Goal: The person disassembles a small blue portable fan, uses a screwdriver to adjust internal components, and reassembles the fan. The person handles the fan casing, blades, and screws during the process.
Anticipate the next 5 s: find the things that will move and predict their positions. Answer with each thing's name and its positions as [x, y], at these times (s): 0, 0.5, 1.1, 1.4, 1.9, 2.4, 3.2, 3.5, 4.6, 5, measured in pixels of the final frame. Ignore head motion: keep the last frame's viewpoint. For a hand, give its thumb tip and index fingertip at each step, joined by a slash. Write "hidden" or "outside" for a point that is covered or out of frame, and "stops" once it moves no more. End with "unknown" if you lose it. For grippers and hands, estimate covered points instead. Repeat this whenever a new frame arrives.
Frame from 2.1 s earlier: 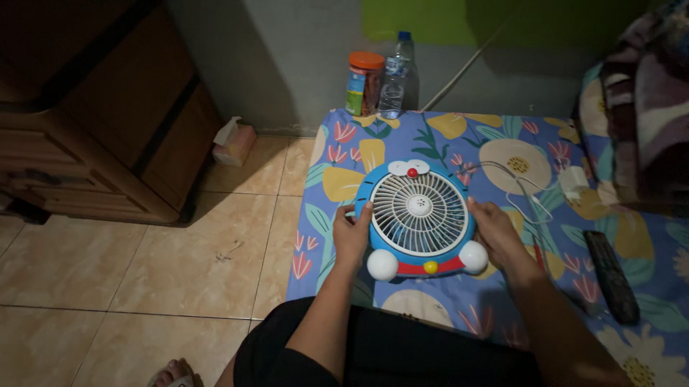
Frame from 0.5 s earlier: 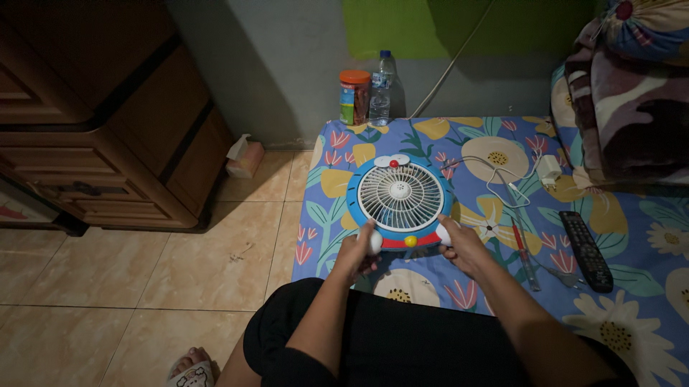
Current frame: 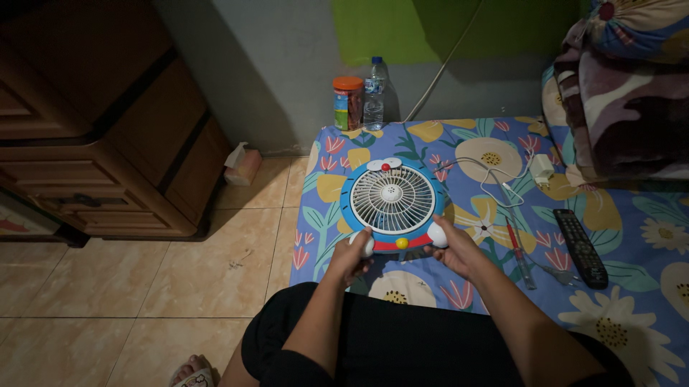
small blue cartoon fan: [393, 203] [394, 201] [394, 177] [375, 181] [369, 203] [375, 230] stops
left hand: [369, 228]/[370, 245] [369, 225]/[372, 245] [369, 220]/[377, 215] [323, 210]/[366, 201] [330, 206]/[352, 202] [329, 189]/[351, 193] [327, 215]/[329, 225] [328, 238]/[337, 245] [324, 252]/[333, 250] [380, 280]/[374, 271]
right hand: [436, 215]/[428, 230] [436, 213]/[431, 224] [436, 210]/[445, 203] [422, 231]/[433, 201] [418, 242]/[426, 214] [433, 230]/[429, 205] [444, 245]/[446, 236] [444, 287]/[438, 278] [432, 262]/[431, 262] [404, 267]/[406, 267]

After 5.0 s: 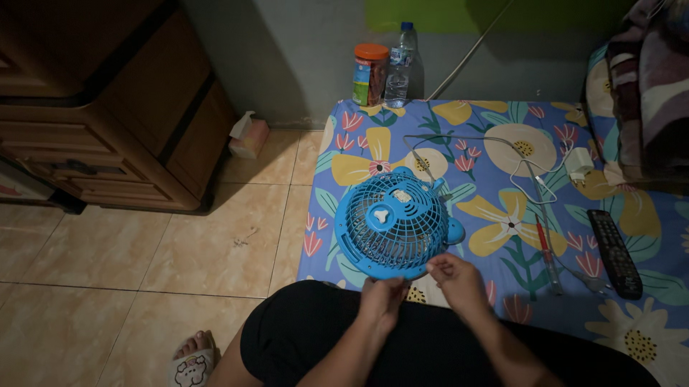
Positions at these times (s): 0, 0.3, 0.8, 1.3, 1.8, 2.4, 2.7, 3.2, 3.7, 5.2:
red and clear screwdriver: [546, 252] [546, 252] [546, 252] [543, 241] [454, 272] [446, 277] [445, 277] [444, 278] [431, 274] [417, 282]
left hand: [399, 279]/[392, 268] [402, 272]/[390, 260] [403, 273]/[391, 262] [396, 272]/[382, 257] [393, 274]/[373, 261] [391, 274]/[373, 264] [390, 275]/[372, 263] [390, 275]/[373, 264] [392, 276]/[373, 265] [412, 293]/[398, 277]
right hand: [427, 266]/[428, 266] [420, 271]/[422, 270] [461, 260]/[459, 264] [540, 253]/[555, 267] [473, 271]/[474, 262] [461, 275]/[465, 267] [461, 276]/[465, 268] [459, 275]/[464, 266] [444, 276]/[447, 265] [425, 276]/[434, 256]

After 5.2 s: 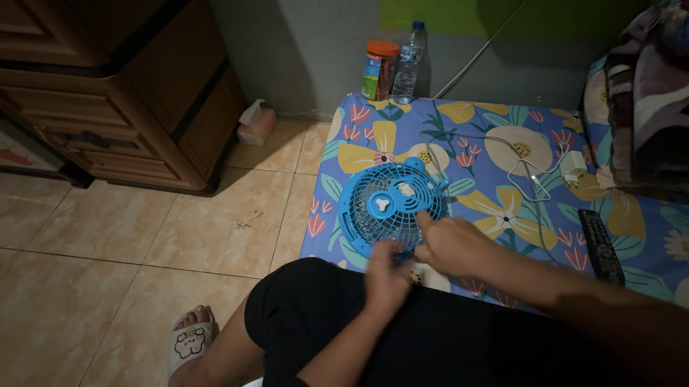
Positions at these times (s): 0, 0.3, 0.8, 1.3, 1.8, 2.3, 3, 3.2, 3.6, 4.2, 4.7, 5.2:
red and clear screwdriver: [413, 253] [417, 250] [423, 246] [425, 242] [427, 242] [425, 241] [427, 243] hidden hidden hidden [421, 255] [421, 254]
left hand: [408, 266]/[395, 251] [419, 259]/[422, 250] [419, 255]/[424, 246] [422, 252]/[426, 243] [422, 258]/[427, 254] [418, 254]/[424, 248] [427, 260]/[425, 239] [418, 258]/[420, 253] [420, 252]/[422, 246] [425, 259]/[420, 252] [390, 244]/[392, 231] [395, 258]/[388, 261]
right hand: [421, 246]/[430, 229] [418, 259]/[418, 240] [413, 259]/[423, 239] [421, 254]/[429, 237] [415, 251]/[431, 234] [420, 254]/[430, 237] [422, 249]/[431, 239] [417, 253]/[431, 239] [418, 245]/[441, 247] [413, 242]/[434, 246] [424, 256]/[425, 245] [427, 243]/[440, 242]

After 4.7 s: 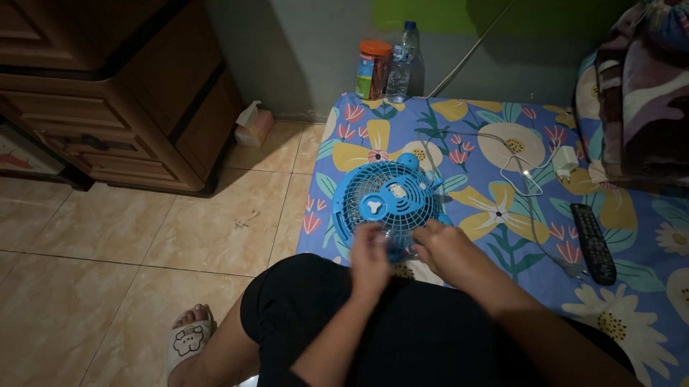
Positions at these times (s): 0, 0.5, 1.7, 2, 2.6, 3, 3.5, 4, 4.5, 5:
left hand: [382, 241]/[384, 228] [389, 255]/[382, 259] [389, 251]/[381, 243] stops
right hand: [415, 252]/[416, 241] [417, 239]/[430, 237] [428, 255]/[420, 239] [412, 246]/[431, 250] [434, 257]/[423, 243] [414, 239]/[433, 249] [430, 266]/[423, 262] [436, 262]/[423, 245] [428, 249]/[450, 260] [425, 256]/[433, 252]

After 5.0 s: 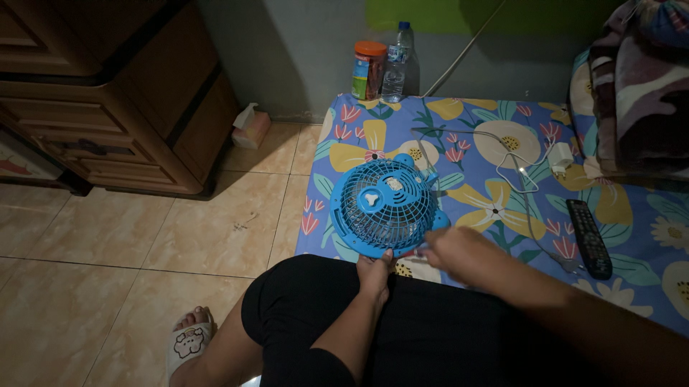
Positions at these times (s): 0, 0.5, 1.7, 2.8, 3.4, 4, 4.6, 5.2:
small blue cartoon fan: [385, 207] [382, 206] [379, 208] [372, 210] stops
red and clear screwdriver: [416, 253] [408, 237] [356, 240] hidden [342, 238] [346, 238] [346, 234] [345, 240]
left hand: [390, 250]/[381, 241] [387, 249]/[367, 239] [367, 248]/[364, 238] [351, 243]/[350, 238] [350, 243]/[352, 234] [350, 242]/[349, 228] [351, 248]/[354, 233] [356, 244]/[356, 235]
right hand: [425, 254]/[433, 250] [428, 236]/[421, 229] [367, 243]/[364, 227] [338, 243]/[345, 225] [342, 243]/[341, 228] [349, 235]/[353, 223] [342, 245]/[345, 230] [343, 246]/[345, 230]

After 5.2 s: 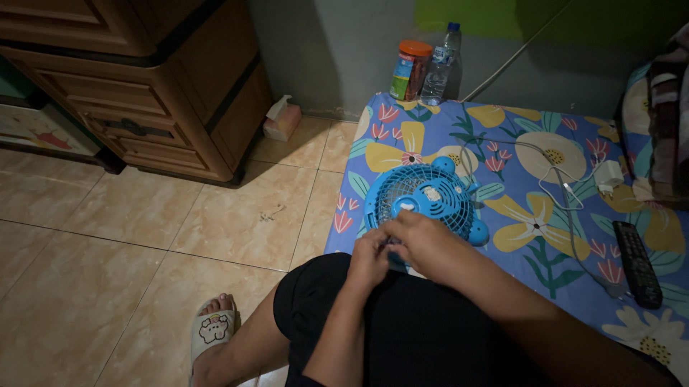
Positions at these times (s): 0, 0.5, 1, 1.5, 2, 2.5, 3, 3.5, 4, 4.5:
small blue cartoon fan: [420, 212] [420, 212] [420, 212] [422, 213] [425, 215] [421, 215] [426, 212] [424, 212] [426, 205] [422, 197]
red and clear screwdriver: [389, 242] [390, 241] [392, 245] [395, 250] [385, 234] [397, 243] [439, 242] [435, 242] [536, 245] [510, 236]
left hand: [396, 246]/[397, 237] [393, 247]/[398, 232] [393, 246]/[397, 238] [375, 238]/[357, 222] [392, 247]/[395, 238] [377, 234]/[367, 229] [384, 231]/[379, 227] [382, 233]/[378, 228] [374, 208]/[376, 211] [387, 221]/[378, 218]
right hand: [391, 247]/[392, 231] [392, 249]/[398, 234] [391, 240]/[406, 232] [390, 232]/[411, 242] [387, 242]/[392, 230] [416, 233]/[409, 224] [484, 247]/[470, 244] [474, 242]/[470, 236] [520, 259]/[519, 265] [476, 268]/[482, 258]

